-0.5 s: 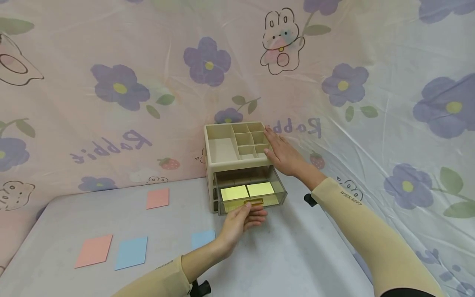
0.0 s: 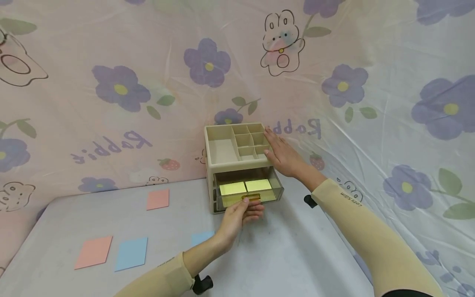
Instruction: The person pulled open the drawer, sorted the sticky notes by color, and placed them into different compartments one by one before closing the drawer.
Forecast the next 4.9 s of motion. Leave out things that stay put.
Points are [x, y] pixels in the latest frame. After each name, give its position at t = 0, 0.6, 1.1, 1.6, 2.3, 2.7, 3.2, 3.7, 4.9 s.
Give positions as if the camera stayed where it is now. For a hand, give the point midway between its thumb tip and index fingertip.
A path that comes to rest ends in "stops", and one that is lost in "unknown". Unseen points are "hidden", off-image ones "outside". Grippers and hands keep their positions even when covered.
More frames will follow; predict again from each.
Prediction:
clear plastic drawer with gold handle: [249, 190] [247, 184] [245, 181] [245, 178] [243, 176] stops
clear plastic drawer with gold handle: hidden hidden [256, 187] [256, 187] [256, 187] [256, 187] [256, 187] [256, 187] [241, 189]
left hand: [257, 201] [254, 194] [253, 188] [252, 183] [249, 178] [248, 176] [248, 178] [251, 190] [248, 193]

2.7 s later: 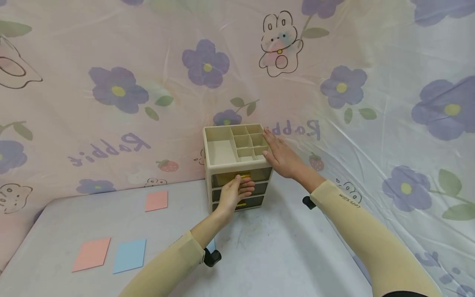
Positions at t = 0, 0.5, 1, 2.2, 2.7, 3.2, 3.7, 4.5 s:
clear plastic drawer with gold handle: [257, 188] [257, 188] [257, 188] [240, 191] [240, 191] [239, 192] [240, 195] [241, 200]
left hand: [247, 178] [247, 179] [250, 191] [247, 195] [244, 195] [244, 196] [246, 201] [247, 210]

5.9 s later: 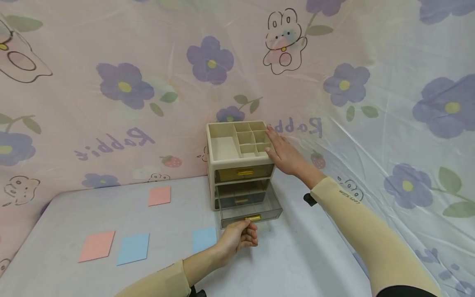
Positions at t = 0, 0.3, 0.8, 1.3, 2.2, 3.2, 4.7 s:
left hand: [256, 227] [256, 229] [258, 230] [256, 233] [226, 207] [208, 224] [209, 243]

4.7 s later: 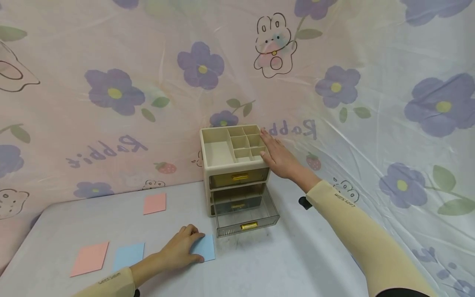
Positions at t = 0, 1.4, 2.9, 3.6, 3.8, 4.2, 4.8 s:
blue sticky note pad: [203, 248] [201, 250] [187, 234] [199, 215] [205, 209] [219, 203] [241, 202]
left hand: [205, 250] [204, 241] [184, 222] [192, 205] [199, 200] [214, 193] [237, 193]

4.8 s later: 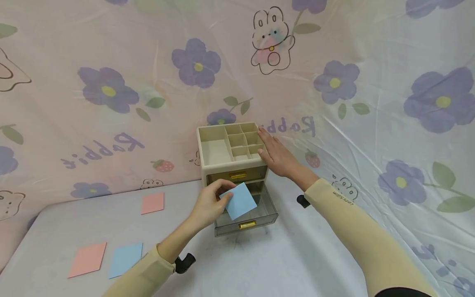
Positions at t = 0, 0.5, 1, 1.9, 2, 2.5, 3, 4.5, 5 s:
blue sticky note pad: [239, 201] [247, 202] [254, 205] [258, 208] [258, 208] [258, 209] stops
left hand: [236, 192] [245, 192] [253, 196] [257, 199] [258, 200] [257, 202] [256, 203] [256, 204] [241, 208]

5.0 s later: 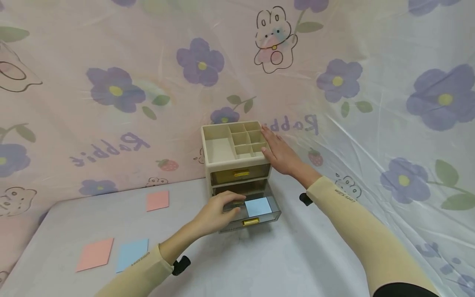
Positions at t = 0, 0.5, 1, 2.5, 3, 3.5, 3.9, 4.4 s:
left hand: [245, 206] [205, 207] [165, 211] [135, 256] [134, 254] [135, 253] [134, 252] [133, 247]

